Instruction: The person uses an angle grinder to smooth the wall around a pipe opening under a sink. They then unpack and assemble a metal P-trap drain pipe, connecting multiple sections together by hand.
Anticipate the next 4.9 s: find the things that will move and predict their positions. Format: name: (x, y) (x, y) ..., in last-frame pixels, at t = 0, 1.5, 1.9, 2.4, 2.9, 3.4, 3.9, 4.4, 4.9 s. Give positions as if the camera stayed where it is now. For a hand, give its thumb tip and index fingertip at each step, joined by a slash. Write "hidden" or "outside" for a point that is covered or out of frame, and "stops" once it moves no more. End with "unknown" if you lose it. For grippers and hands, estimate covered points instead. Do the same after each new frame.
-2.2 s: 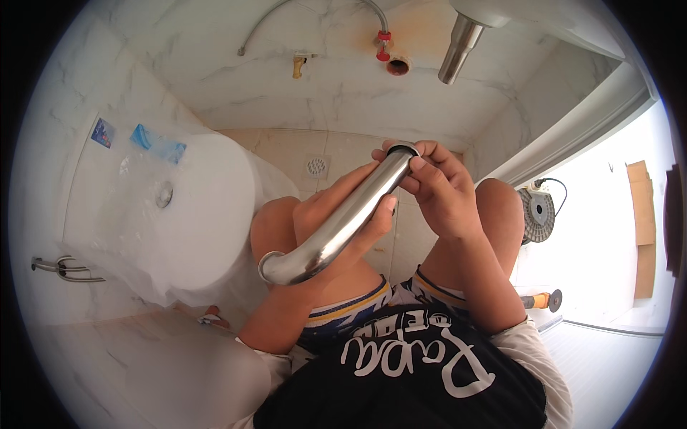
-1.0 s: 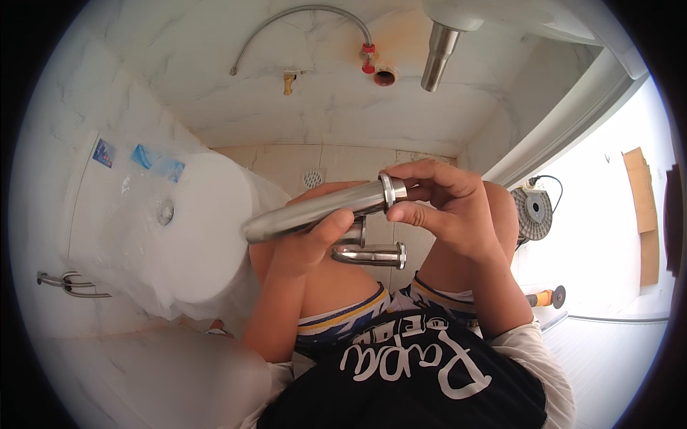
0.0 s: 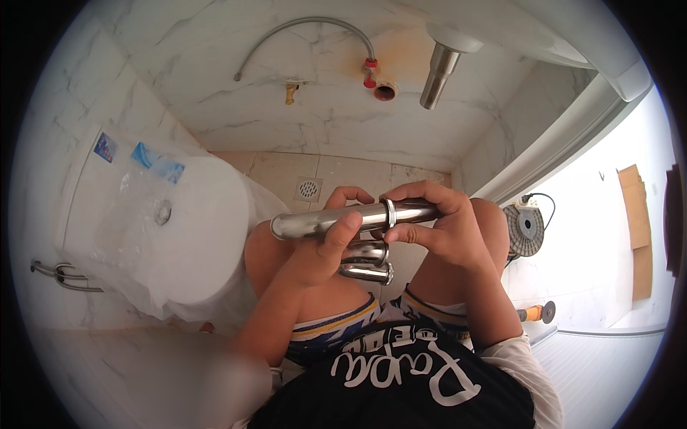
long L-shaped steel drain pipe: (360, 218) (429, 253) (407, 249) (399, 231) (414, 219) (407, 218) (398, 217) (402, 215) (404, 205)
U-shaped steel trap pipe: (357, 267) (381, 266) (385, 265) (386, 253) (375, 270) (343, 263) (348, 271) (351, 272) (354, 264)
chrome slip nut: (390, 212) (406, 226) (384, 220) (390, 206) (411, 188) (386, 216) (382, 214) (382, 212) (387, 201)
left hand: (352, 208)/(368, 201) (386, 226)/(387, 213) (396, 234)/(381, 181) (395, 228)/(376, 171) (386, 223)/(378, 186) (352, 210)/(366, 205) (362, 214)/(368, 211) (361, 212)/(365, 209) (374, 225)/(372, 194)
right hand: (389, 239)/(391, 202) (409, 224)/(410, 197) (387, 218)/(394, 205) (398, 215)/(396, 194) (423, 191)/(416, 173) (392, 242)/(393, 200) (383, 235)/(381, 194) (382, 234)/(381, 201) (380, 219)/(384, 187)

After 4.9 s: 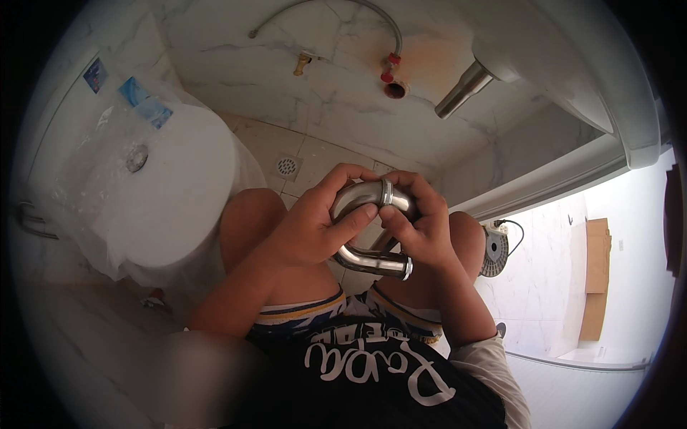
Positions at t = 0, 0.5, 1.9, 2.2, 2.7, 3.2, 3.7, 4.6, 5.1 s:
long L-shaped steel drain pipe: (403, 203) (398, 207) (398, 231) (399, 227) (406, 221) (398, 226) (398, 223) (396, 225) (393, 228)
U-shaped steel trap pipe: (342, 252) (349, 259) (330, 267) (338, 267) (350, 273) stops
chrome slip nut: (386, 195) (381, 200) (381, 226) (384, 223) (389, 217) (385, 219) (385, 216) (382, 224) (379, 227)
left hand: (372, 216)/(374, 184) (377, 225)/(381, 180) (370, 200)/(378, 212) (371, 202)/(375, 215) (379, 206)/(376, 211) (373, 204)/(370, 225) (377, 210)/(368, 216) (377, 206)/(367, 227) (374, 210)/(366, 233)
right hand: (377, 211)/(385, 181) (376, 215)/(385, 189) (378, 243)/(376, 202) (379, 241)/(383, 201) (377, 235)/(384, 194) (374, 241)/(382, 197) (374, 240)/(373, 205) (379, 240)/(386, 210) (375, 244)/(377, 211)

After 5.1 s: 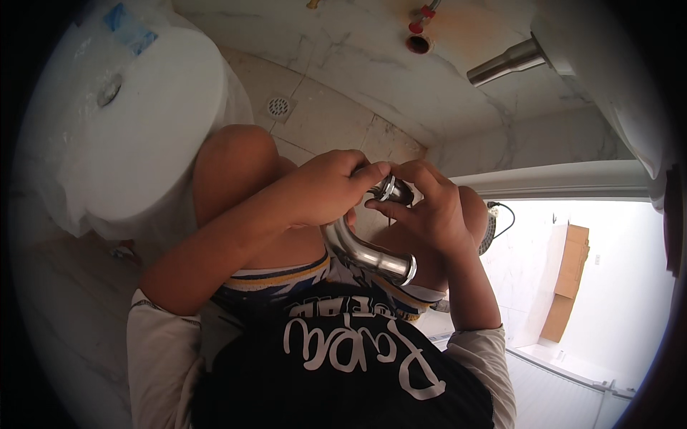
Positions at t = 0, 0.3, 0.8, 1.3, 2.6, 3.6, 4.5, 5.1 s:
long L-shaped steel drain pipe: (403, 192) (397, 196) (426, 191) (422, 202) (413, 186) (402, 250) (372, 249) (358, 250)
U-shaped steel trap pipe: (341, 237) (341, 240) (360, 228) (367, 187) (347, 230) (377, 164) (402, 150) (376, 137)
chrome slip nut: (386, 188) (384, 186) (414, 183) (410, 197) (402, 179) hidden hidden (339, 188)
left hand: (385, 168)/(369, 192) (384, 174)/(367, 188) (403, 192)/(396, 167) (402, 215)/(398, 163) (391, 176)/(375, 181) (390, 168)/(378, 143) (429, 169)/(404, 153) (406, 150)/(388, 129)
right hand: (378, 206)/(388, 169) (374, 208)/(387, 166) (391, 207)/(403, 159) (389, 232)/(410, 171) (396, 192)/(383, 167) (411, 157)/(383, 189) (349, 245)/(353, 209) (332, 201)/(343, 175)

